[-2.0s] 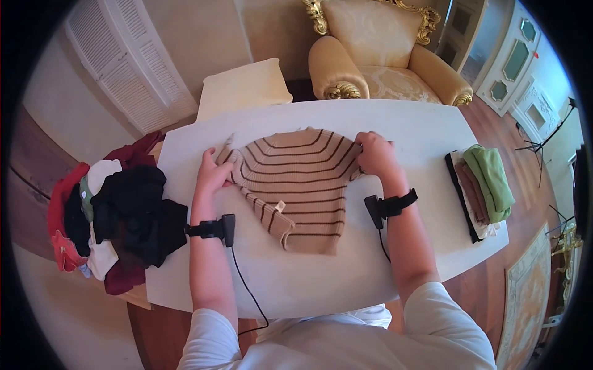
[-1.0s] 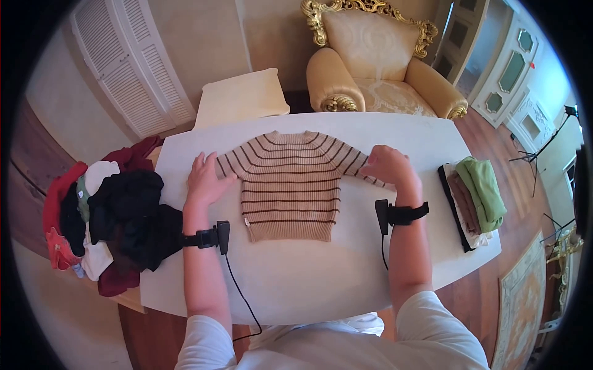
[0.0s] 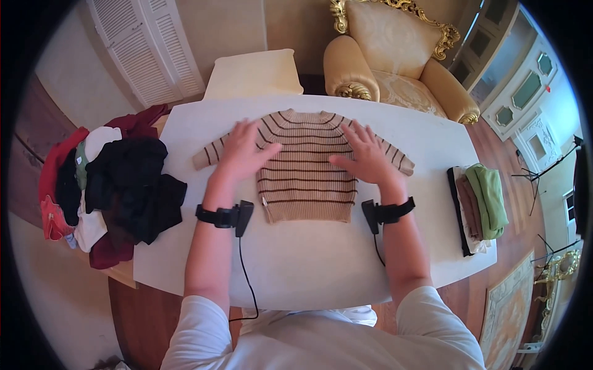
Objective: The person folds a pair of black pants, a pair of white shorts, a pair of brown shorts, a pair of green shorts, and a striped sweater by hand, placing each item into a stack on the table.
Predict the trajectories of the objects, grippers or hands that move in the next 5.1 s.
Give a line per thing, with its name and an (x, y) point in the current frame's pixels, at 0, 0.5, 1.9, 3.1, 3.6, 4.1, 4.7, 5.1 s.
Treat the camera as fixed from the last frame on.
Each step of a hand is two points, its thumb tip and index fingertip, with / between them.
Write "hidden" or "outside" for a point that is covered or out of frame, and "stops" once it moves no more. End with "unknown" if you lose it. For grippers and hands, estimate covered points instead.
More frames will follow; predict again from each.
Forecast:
beige striped sweater: (307, 164) (307, 164) (307, 164) (321, 190) (328, 201) (326, 200) stops
left hand: (279, 156)/(257, 123) (295, 199)/(287, 144) (289, 201)/(276, 151) (215, 164)/(199, 148) (298, 256)/(303, 218) (284, 249)/(296, 229) (275, 240)/(286, 224) (280, 250)/(287, 225)
right hand: (330, 165)/(345, 128) (312, 191)/(318, 149) (335, 198)/(341, 163) (407, 172)/(420, 156) (344, 261)/(338, 223) (363, 253)/(351, 232) (366, 248)/(356, 227) (375, 247)/(357, 227)

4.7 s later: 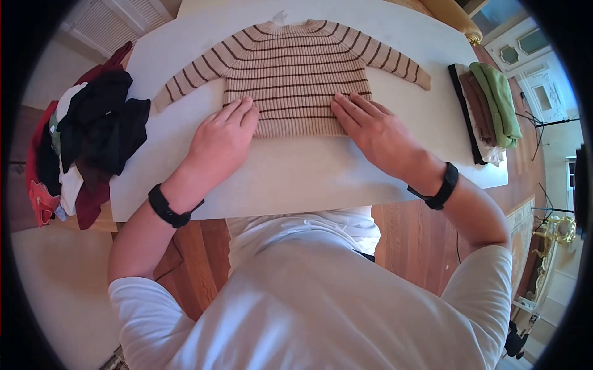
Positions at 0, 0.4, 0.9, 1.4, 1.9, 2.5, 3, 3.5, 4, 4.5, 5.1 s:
beige striped sweater: (295, 76) (296, 76) (294, 74) (296, 71) (290, 71) (284, 64) (287, 70) (287, 69) (293, 70) (289, 71) (287, 79)
left hand: (242, 128)/(252, 107) (245, 136)/(253, 106) (285, 78)/(272, 43) (264, 69)/(247, 37) (164, 92)/(153, 91) (247, 90)/(245, 72) (254, 86)/(245, 58) (267, 88)/(255, 81) (276, 88)/(266, 55) (269, 90)/(255, 54) (266, 59)/(264, 31)
right hand: (356, 131)/(341, 104) (368, 130)/(341, 104) (309, 74)/(309, 46) (352, 47)/(356, 37) (401, 65)/(413, 64) (340, 82)/(340, 72) (326, 87)/(322, 50) (320, 96)/(306, 80) (323, 93)/(314, 84) (319, 103)/(308, 96) (308, 59)/(299, 27)

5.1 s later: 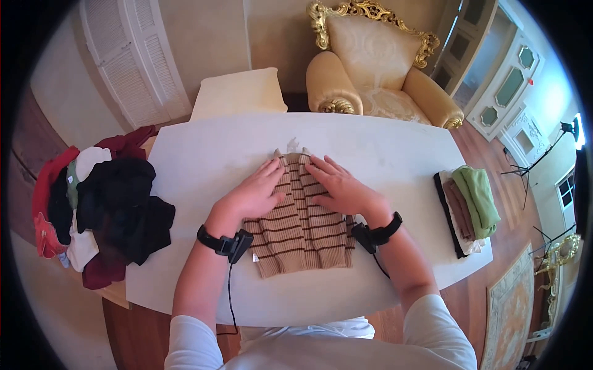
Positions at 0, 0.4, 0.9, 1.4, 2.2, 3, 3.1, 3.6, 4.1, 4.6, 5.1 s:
left hand: (282, 195)/(280, 165) (296, 220)/(284, 169) (254, 190)/(246, 187) (263, 200)/(247, 197) (268, 197)/(258, 186) (282, 202)/(287, 186) (283, 203)/(289, 187) (291, 218)/(297, 186) (295, 228)/(303, 199) (265, 189)/(264, 176) (258, 204)/(254, 196)
right hand: (317, 197)/(310, 165) (307, 202)/(307, 169) (337, 193)/(335, 179) (331, 213)/(333, 198) (306, 222)/(305, 215) (315, 208)/(304, 181) (316, 209)/(305, 182) (320, 207)/(308, 187) (344, 202)/(345, 192) (335, 210)/(334, 198) (305, 212)/(297, 189)

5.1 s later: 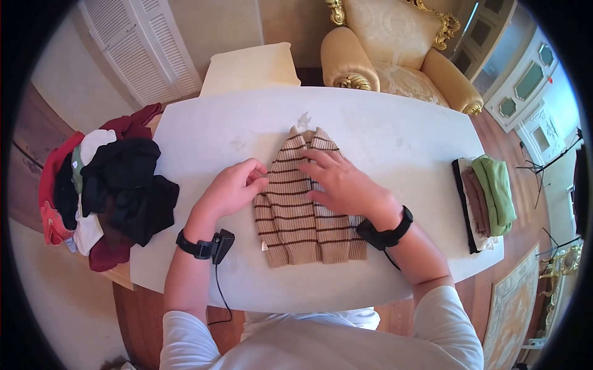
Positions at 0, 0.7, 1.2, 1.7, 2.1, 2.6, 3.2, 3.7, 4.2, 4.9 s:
left hand: (265, 183)/(261, 175) (272, 189)/(259, 181) (272, 188)/(259, 183) (258, 186)/(257, 182) (257, 233)/(285, 215) (246, 213)/(261, 189) (268, 200)/(263, 202) (263, 199)/(268, 181) (257, 215)/(273, 188) (257, 226)/(280, 215)
right hand: (315, 194)/(307, 168) (286, 190)/(285, 154) (285, 176)/(291, 137) (368, 248)/(355, 224) (379, 239)/(351, 217) (380, 225)/(360, 199) (359, 194)/(366, 185) (357, 200)/(362, 192) (367, 203)/(364, 174) (375, 230)/(340, 209)

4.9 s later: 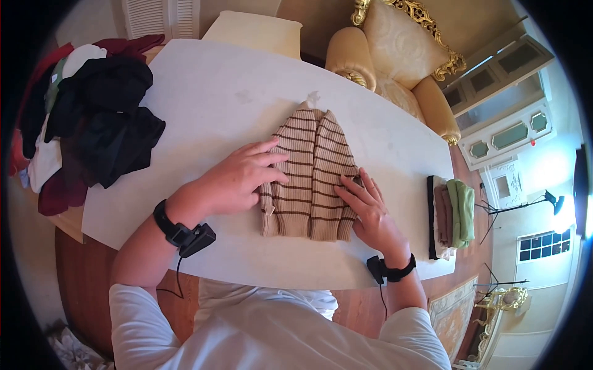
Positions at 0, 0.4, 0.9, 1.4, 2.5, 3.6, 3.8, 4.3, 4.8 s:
beige striped sweater: (310, 178) (316, 174) (309, 168) (306, 172) (290, 170) (301, 175) (308, 176) (301, 170) (302, 171)
left hand: (253, 188)/(282, 180) (275, 175)/(268, 175) (276, 165)/(273, 141) (271, 159)/(269, 120) (282, 189)/(281, 146) (311, 180)/(314, 146) (311, 182)/(314, 148) (307, 182)/(311, 150) (310, 182)/(310, 140)
right hand: (365, 216)/(340, 188) (356, 206)/(349, 192) (349, 180)/(360, 155) (344, 177)/(371, 147) (288, 186)/(290, 145) (321, 169)/(319, 143) (336, 161)/(335, 137) (309, 171)/(316, 139) (311, 171)/(319, 142)

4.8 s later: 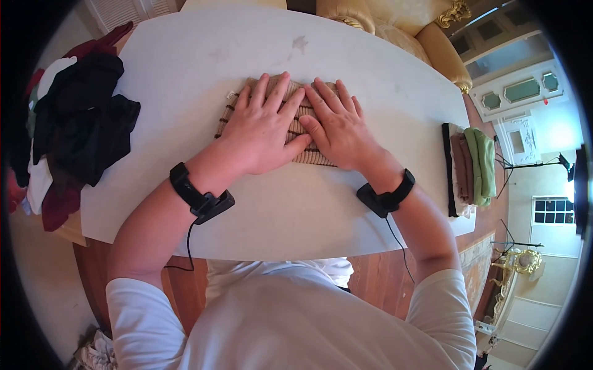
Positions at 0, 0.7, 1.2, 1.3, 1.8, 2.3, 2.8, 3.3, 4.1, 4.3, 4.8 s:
beige striped sweater: (293, 123) (293, 122) (293, 124) (292, 121) (282, 123) (281, 121) (279, 101) (287, 118) (253, 138) (253, 139) (260, 146)
left hand: (304, 135)/(298, 87) (270, 128)/(255, 84) (233, 118)/(217, 92) (229, 140)/(213, 112) (225, 140)/(215, 128) (234, 122)/(220, 116) (199, 69)/(196, 74) (218, 90)/(252, 97) (218, 102)/(201, 73) (220, 102)/(194, 97) (224, 111)/(207, 104)
right hand: (304, 122)/(311, 88) (318, 138)/(338, 97) (368, 130)/(380, 95) (349, 154)/(365, 109) (326, 176)/(347, 118) (306, 158)/(283, 118) (304, 114)/(296, 91) (322, 101)/(296, 98) (325, 188)/(310, 175) (329, 117)/(332, 107) (303, 121)/(317, 117)

